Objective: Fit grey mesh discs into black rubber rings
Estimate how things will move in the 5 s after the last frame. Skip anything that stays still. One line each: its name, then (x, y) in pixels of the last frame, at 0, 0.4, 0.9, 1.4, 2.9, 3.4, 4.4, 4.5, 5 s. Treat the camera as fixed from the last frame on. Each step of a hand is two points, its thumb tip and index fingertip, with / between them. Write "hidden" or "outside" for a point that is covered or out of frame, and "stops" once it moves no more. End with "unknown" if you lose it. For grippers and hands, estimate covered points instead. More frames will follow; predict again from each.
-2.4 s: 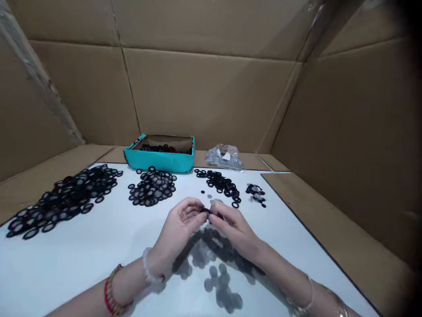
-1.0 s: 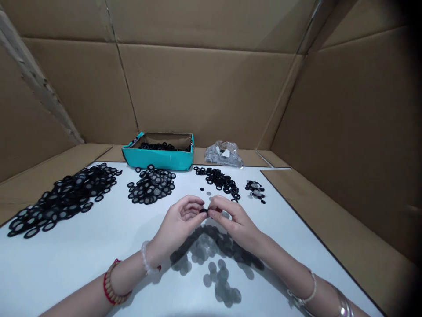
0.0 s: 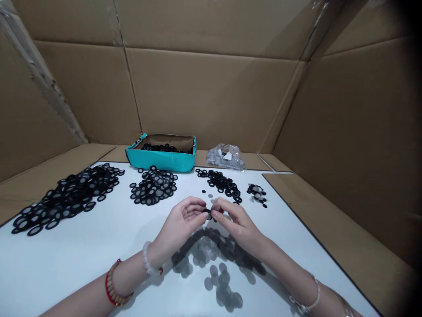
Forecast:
black rubber ring: (208, 214) (205, 212) (207, 210) (207, 211) (201, 209) (205, 209) (204, 205) stops
grey mesh disc: (207, 215) (207, 213) (206, 212) (207, 212) (201, 210) (205, 209) (205, 206) (204, 204) (203, 208)
left hand: (211, 213)/(206, 206) (206, 209)/(207, 207) (206, 206)/(209, 204) (208, 208)/(208, 207) (204, 210)/(200, 206) (205, 208)/(206, 205) (201, 203)/(202, 199) (202, 203)/(202, 200) (202, 207)/(202, 201)
right hand: (213, 211)/(218, 222) (210, 214)/(214, 224) (210, 214)/(213, 221) (212, 208)/(210, 212) (202, 208)/(205, 215) (203, 208)/(213, 215) (212, 209)/(206, 211) (213, 210)/(205, 211) (207, 212)/(202, 209)

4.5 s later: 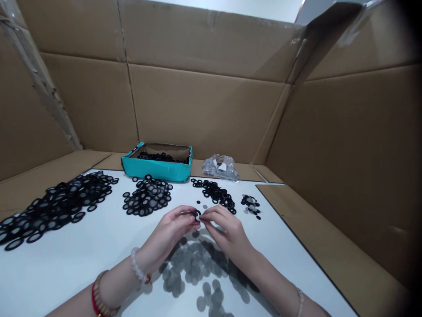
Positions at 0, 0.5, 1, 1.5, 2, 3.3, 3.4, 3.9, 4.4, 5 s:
black rubber ring: (198, 216) (196, 219) (197, 219) (200, 224) (201, 228) (197, 225) (193, 221) (196, 221) (199, 223) (200, 226)
grey mesh disc: (198, 217) (198, 220) (197, 222) (200, 225) hidden (196, 226) (192, 221) (196, 221) (198, 224) (200, 227)
left hand: (196, 216)/(197, 212) (196, 220)/(197, 213) (199, 221)/(200, 217) (203, 222)/(201, 218) (205, 233)/(202, 227) (199, 222)/(197, 217) (197, 219)/(194, 214) (198, 219)/(199, 215) (201, 222)/(200, 217) (201, 227)/(197, 226)
right hand: (207, 222)/(200, 224) (202, 224)/(197, 222) (199, 222)/(201, 229) (202, 223)/(208, 233) (203, 229)/(211, 238) (198, 227)/(203, 240) (194, 233)/(201, 244) (198, 223)/(202, 234) (199, 226)/(209, 238) (200, 230)/(213, 242)

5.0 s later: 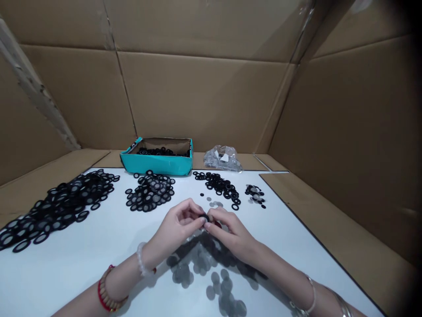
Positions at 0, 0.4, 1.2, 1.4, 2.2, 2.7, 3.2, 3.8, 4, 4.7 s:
black rubber ring: (205, 218) (204, 221) (203, 216) (207, 216) (205, 218) (201, 212) (189, 205) (186, 216) (193, 221) hidden
grey mesh disc: (204, 219) (204, 218) (202, 216) (203, 217) (205, 219) (200, 212) (189, 205) (186, 216) (193, 221) hidden
left hand: (206, 219)/(202, 218) (202, 220)/(200, 223) (203, 213)/(202, 209) (204, 217)/(206, 212) (209, 221)/(206, 214) (199, 207)/(201, 205) (192, 201)/(192, 198) (187, 212)/(189, 208) (195, 215)/(198, 215) (183, 195)/(189, 195)
right hand: (205, 222)/(218, 233) (208, 226)/(214, 230) (208, 222)/(209, 226) (210, 219)/(215, 226) (207, 225)/(214, 229) (213, 211)/(214, 213) (221, 200)/(219, 201) (228, 191)/(226, 193) (230, 189)/(228, 189) (211, 237)/(206, 235)

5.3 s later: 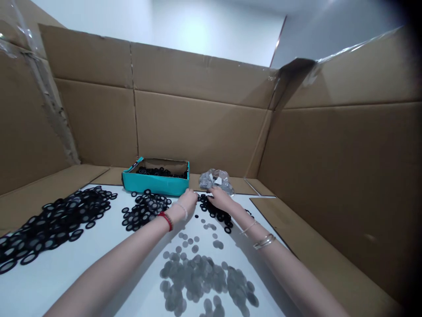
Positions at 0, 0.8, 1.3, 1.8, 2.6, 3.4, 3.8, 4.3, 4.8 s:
black rubber ring: hidden (190, 231) (195, 231) (193, 234) (193, 236) (194, 237) (191, 236) (193, 241) (193, 234)
grey mesh disc: hidden (198, 258) (196, 233) (193, 236) stops
left hand: (201, 202)/(200, 197) (192, 231)/(192, 228) (196, 232)/(194, 229) (194, 233)/(189, 227) (195, 237)/(198, 235) (192, 236)/(194, 240) (194, 231)/(194, 241) (192, 241)/(194, 244) (195, 234)/(193, 233)
right hand: (209, 197)/(206, 194) (203, 263)/(199, 262) (196, 236)/(193, 227) (194, 238)/(198, 245) (194, 241)/(205, 250) (198, 241)/(207, 251) (195, 241)/(200, 247) (196, 248)/(199, 248) (195, 240)/(201, 246)

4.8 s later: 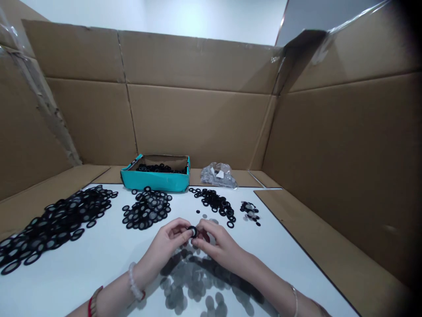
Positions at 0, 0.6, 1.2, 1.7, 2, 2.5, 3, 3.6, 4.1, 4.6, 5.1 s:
black rubber ring: (192, 232) (192, 233) (190, 245) (191, 235) (191, 239) (192, 233) stops
left hand: (195, 231)/(193, 230) (196, 235)/(194, 237) (194, 247)/(190, 250) (192, 231)/(194, 239) (190, 235)/(190, 244) (195, 233)/(195, 235) (194, 232)/(192, 240) (194, 234)/(194, 239) (191, 233)/(192, 239) (191, 235)/(193, 240) (195, 230)/(194, 242)

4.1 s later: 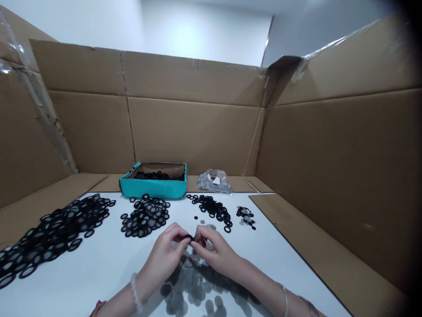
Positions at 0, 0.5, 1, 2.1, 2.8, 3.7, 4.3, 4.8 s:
black rubber ring: hidden hidden hidden hidden hidden hidden (200, 194) (185, 228)
left hand: (191, 237)/(191, 243) (191, 239)/(193, 244) (194, 234)/(193, 246) (192, 238)/(191, 243) (192, 240)/(187, 242) (194, 207)/(195, 206) (203, 198)/(205, 194) (186, 226)/(189, 222)
right hand: (194, 243)/(201, 250) (192, 243)/(198, 251) (193, 237)/(201, 245) (193, 237)/(200, 244) (191, 242)/(198, 249) (196, 262)/(191, 265) (191, 272)/(191, 272) (193, 248)/(189, 246)

